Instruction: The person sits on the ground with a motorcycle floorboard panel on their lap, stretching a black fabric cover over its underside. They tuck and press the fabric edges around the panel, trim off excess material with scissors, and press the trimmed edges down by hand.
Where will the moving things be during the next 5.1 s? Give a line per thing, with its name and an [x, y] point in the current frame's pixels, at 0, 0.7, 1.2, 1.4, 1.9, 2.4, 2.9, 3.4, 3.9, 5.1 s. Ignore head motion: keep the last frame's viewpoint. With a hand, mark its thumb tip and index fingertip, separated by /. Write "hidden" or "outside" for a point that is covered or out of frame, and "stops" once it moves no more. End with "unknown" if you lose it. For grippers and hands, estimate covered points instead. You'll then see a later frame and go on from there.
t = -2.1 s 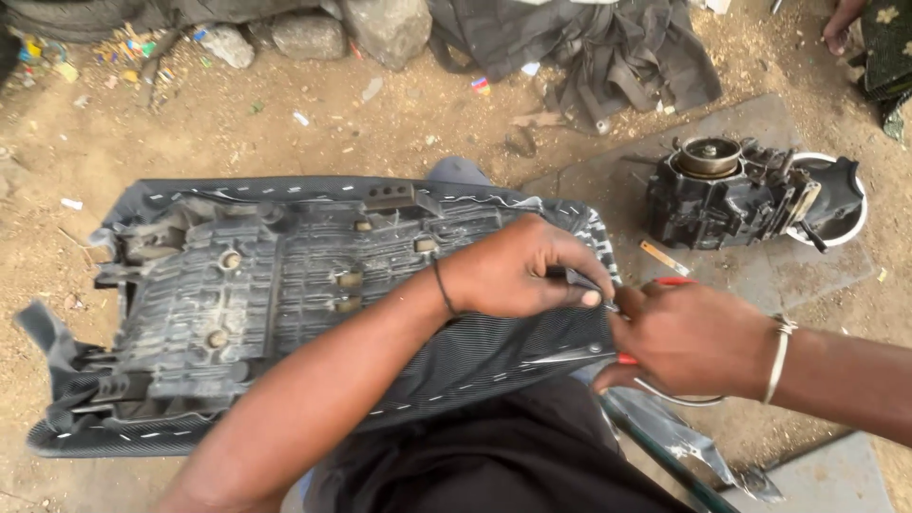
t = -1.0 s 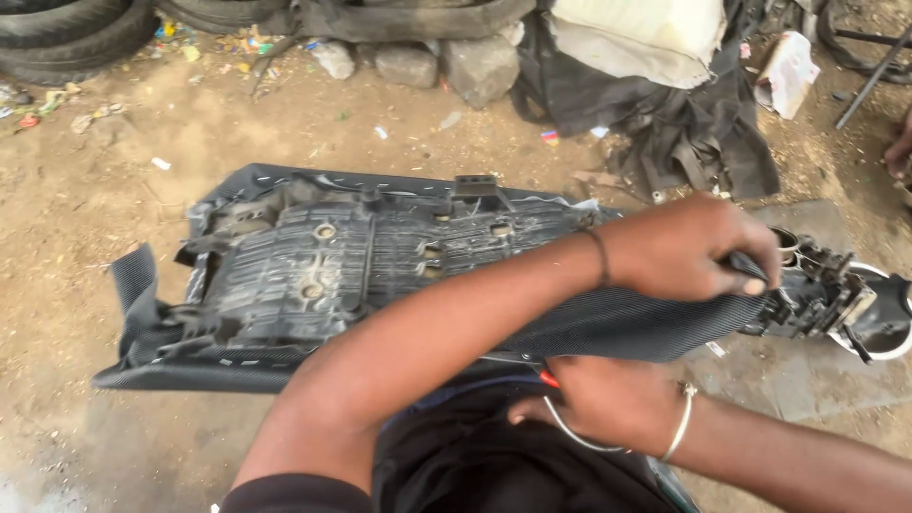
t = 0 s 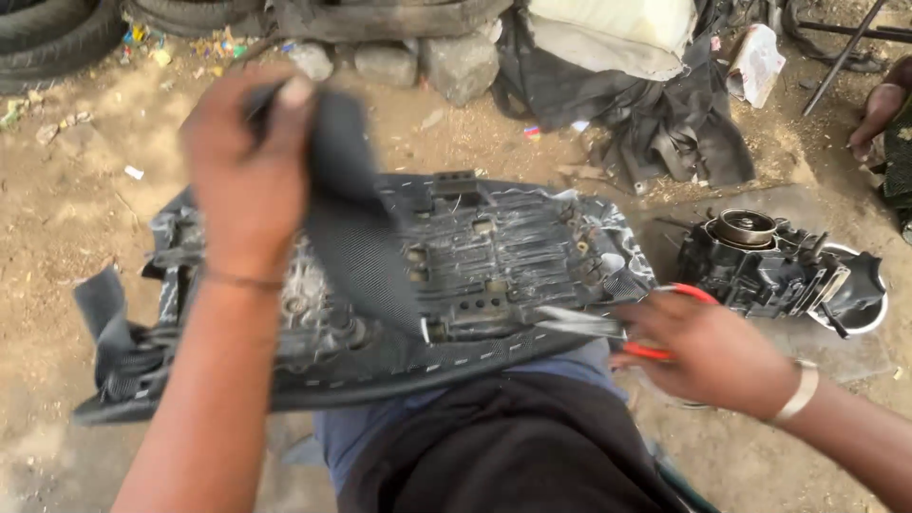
black motorcycle panel with stapled fabric cover: [392, 292] [370, 267] [363, 271] [358, 267] [355, 256] [361, 261] [368, 268] [372, 268] [370, 280] [396, 240]
red-handled scissors: [624, 328] [525, 384] [534, 383] [524, 389] [519, 390] [528, 405] [496, 398] [502, 394] [571, 404] [608, 297]
wide black fabric offcut with white backing: [349, 207] [351, 301] [365, 454] [362, 451] [353, 442] [426, 378] [414, 441] [422, 441] [413, 438] [508, 353]
left hand: [305, 96]/[295, 90] [335, 234]/[322, 231] outside/[278, 491] unknown
right hand: [613, 371]/[619, 324] [537, 393]/[526, 366] [545, 383]/[533, 359] [532, 391]/[519, 368] [535, 383]/[521, 369] [535, 384]/[528, 377] [513, 402]/[497, 375] [514, 401]/[498, 374] [550, 397]/[560, 388] [595, 319]/[607, 286]

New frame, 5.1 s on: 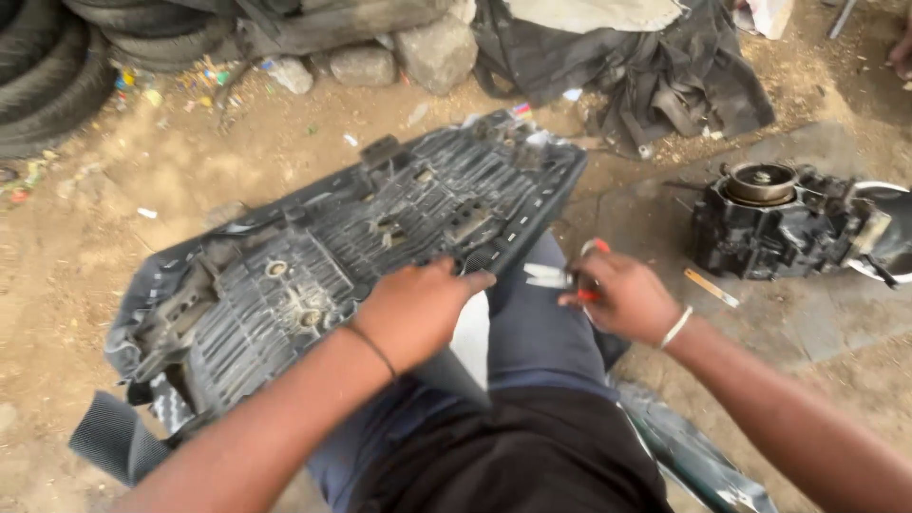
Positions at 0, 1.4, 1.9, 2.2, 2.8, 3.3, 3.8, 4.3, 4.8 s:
black motorcycle panel with stapled fabric cover: [342, 256] [337, 270] [362, 289] [364, 285] [430, 250] [487, 231] [430, 235] [424, 221] [425, 223]
red-handled scissors: [577, 281] [543, 277] [420, 441] [468, 370] [514, 293] [594, 124] [586, 356] [504, 335] [500, 345]
wide black fabric offcut with white backing: [463, 353] [488, 301] [308, 135] outside outside stops
tapered black fabric offcut: hidden hidden hidden hidden hidden hidden hidden [448, 246] [443, 269]
left hand: [443, 300]/[487, 271] [487, 231]/[475, 248] [297, 119]/[314, 134] outside [227, 378]/[253, 364] [406, 344]/[399, 330] [411, 331]/[393, 339] [459, 257]/[439, 240] [451, 275]/[451, 269]
right hand: [568, 305]/[575, 270] [544, 316]/[517, 301] [433, 492]/[373, 410] [456, 420]/[433, 339] [486, 299]/[513, 276] [571, 129]/[575, 132] [609, 375]/[566, 353] [542, 330]/[478, 341] [511, 327]/[478, 357]

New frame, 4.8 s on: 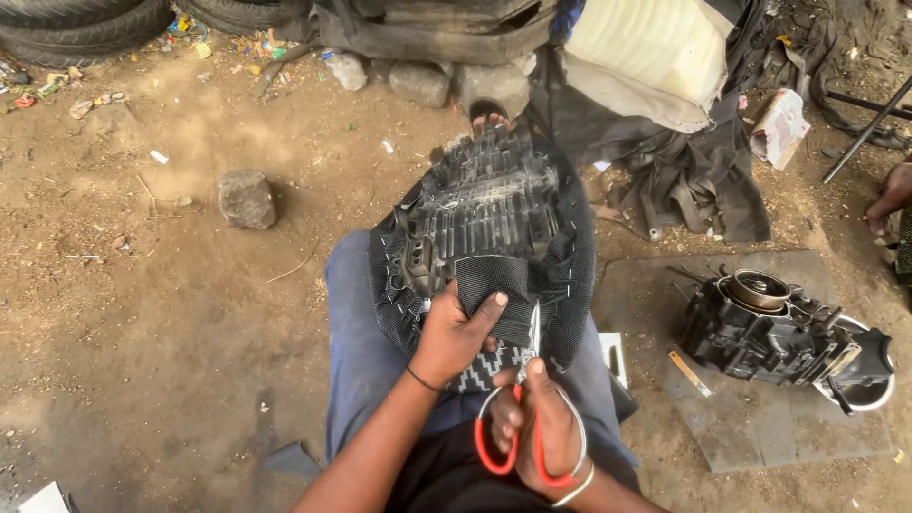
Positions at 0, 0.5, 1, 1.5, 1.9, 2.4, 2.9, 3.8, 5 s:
red-handled scissors: [527, 378] [532, 367] [532, 376] [532, 379] [524, 375] [540, 378] [540, 340] [537, 320] [539, 332]
tapered black fabric offcut: [494, 289] [499, 294] [495, 306] [504, 332] [500, 354] [501, 362] [498, 391] [483, 411] [466, 404]
left hand: [502, 297]/[501, 291] [508, 311]/[512, 316] [505, 331]/[514, 319] [510, 360]/[514, 360] [492, 380]/[508, 334] [467, 410]/[487, 371] [464, 446]/[487, 409] [446, 467]/[478, 415] [435, 454]/[457, 415]
right hand: [543, 363]/[500, 384] [558, 340]/[512, 369] [557, 348]/[510, 380] [558, 355]/[496, 371] [551, 339]/[492, 338] [576, 369]/[510, 381] [592, 320]/[517, 333] [565, 294]/[510, 313] [555, 294]/[525, 333]

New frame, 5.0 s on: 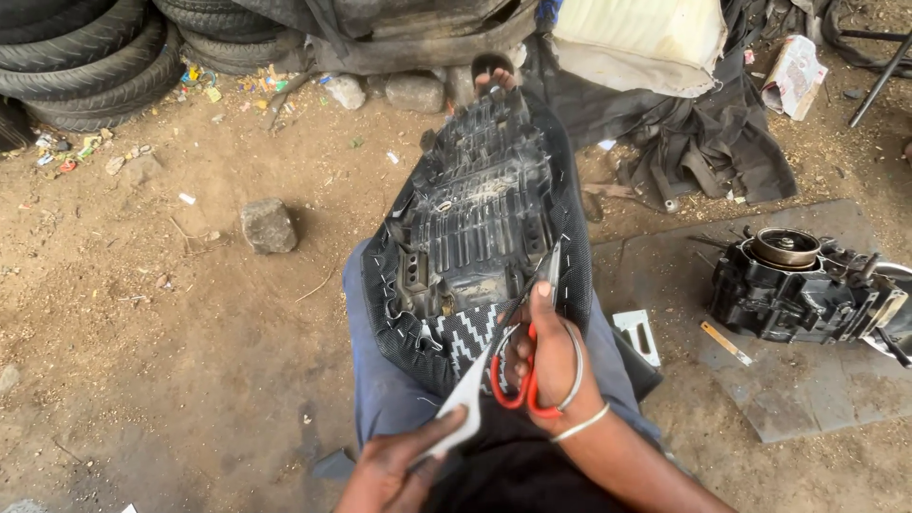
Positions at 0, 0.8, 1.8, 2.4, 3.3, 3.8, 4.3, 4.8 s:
black motorcycle panel with stapled fabric cover: [479, 235] [479, 235] [534, 261] [539, 260] [535, 259] [529, 266] [534, 261] [533, 259]
red-handled scissors: [536, 325] [542, 305] [659, 279] [673, 268] [636, 274] [634, 283] [635, 271] [617, 294]
tapered black fabric offcut: [463, 402] [449, 380] [169, 310] stops
small black-and-white fabric scrap: hidden hidden [569, 273] [570, 253] [577, 274] [587, 280] [575, 267] [597, 252]
left hand: [442, 452]/[458, 413] [408, 429]/[426, 402] [558, 293]/[547, 249] [564, 271]/[558, 236] [574, 289]/[569, 279] [577, 296]/[583, 283] [583, 283]/[586, 271] [590, 255]/[592, 241]
right hand: [548, 286]/[523, 327] [580, 274]/[529, 307] [610, 287]/[643, 268] [681, 312]/[669, 239] [665, 339]/[609, 243] [649, 323]/[627, 258] [627, 320]/[593, 229] [619, 358]/[586, 278]

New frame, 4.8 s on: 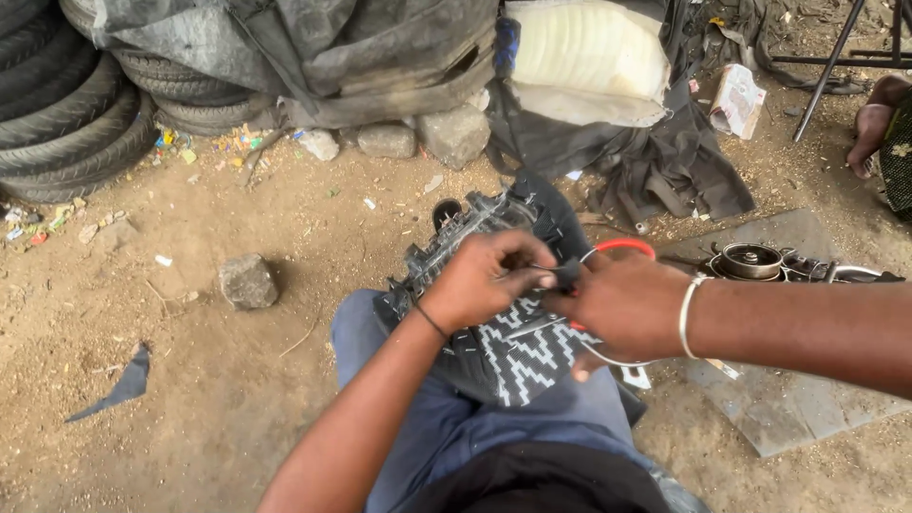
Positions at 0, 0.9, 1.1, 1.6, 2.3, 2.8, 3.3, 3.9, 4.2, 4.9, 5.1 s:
black motorcycle panel with stapled fabric cover: [499, 285] [508, 276] [508, 273] [508, 275] [510, 265] [518, 261] [519, 262] [526, 264] [527, 266] [512, 274] [527, 284]
red-handled scissors: [577, 313] [565, 318] [560, 324] [558, 328] [529, 327] [532, 327] [531, 328] [513, 330] [506, 319] [626, 207] [625, 239]
small black-and-white fabric scrap: [553, 275] [512, 280] [513, 301] [509, 308] [491, 305] [493, 292] [490, 277] [487, 265] [480, 237] [290, 328] [290, 328]
left hand: [546, 278]/[546, 264] [499, 329]/[510, 251] [477, 351]/[501, 293] [474, 354]/[502, 296] [462, 309]/[489, 296] [475, 305]/[492, 289] [487, 298]/[494, 280] [490, 290]/[492, 273] [486, 264]/[490, 243] [410, 300]/[393, 285] [455, 308]/[421, 281]
right hand: [585, 376]/[547, 300] [555, 392]/[536, 306] [553, 402]/[533, 305] [549, 406]/[533, 303] [507, 368]/[541, 319] [488, 380]/[520, 307] [481, 378]/[523, 332] [482, 390]/[531, 336] [482, 354]/[537, 330] [574, 228]/[633, 226] [580, 247]/[612, 227]

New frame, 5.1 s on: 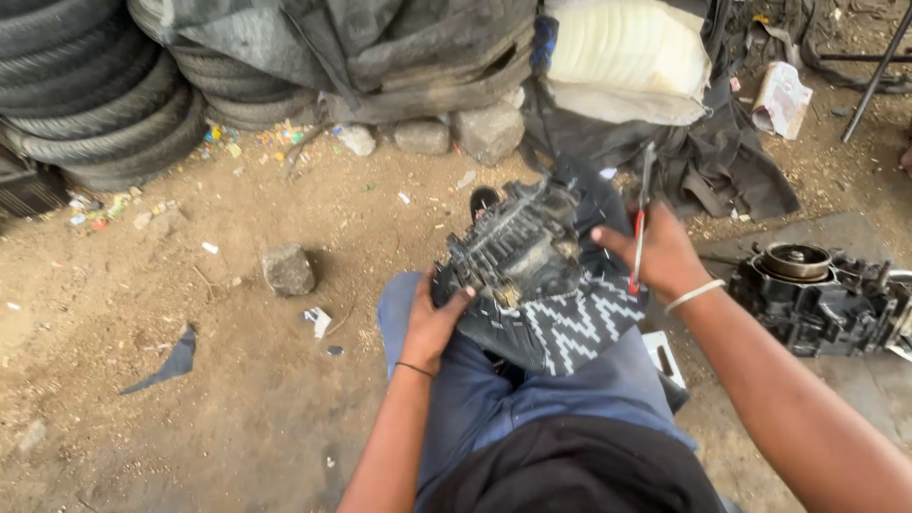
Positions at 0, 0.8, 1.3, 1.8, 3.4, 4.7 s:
black motorcycle panel with stapled fabric cover: [542, 268] [499, 272] [430, 302] [436, 291] hidden [393, 354]
red-handled scissors: [640, 221] [615, 346] [727, 403] hidden hidden hidden
silver staple gun: [663, 358] [663, 358] [663, 358] [663, 358] hidden [645, 439]
left hand: [471, 291]/[438, 266] [634, 246]/[574, 206] [359, 473]/[368, 433] [347, 471]/[313, 475] unknown
right hand: [595, 229]/[627, 211] [579, 344]/[619, 334] [715, 412]/[733, 398] [634, 472]/[646, 483] [681, 368]/[671, 361] [604, 449]/[615, 435]

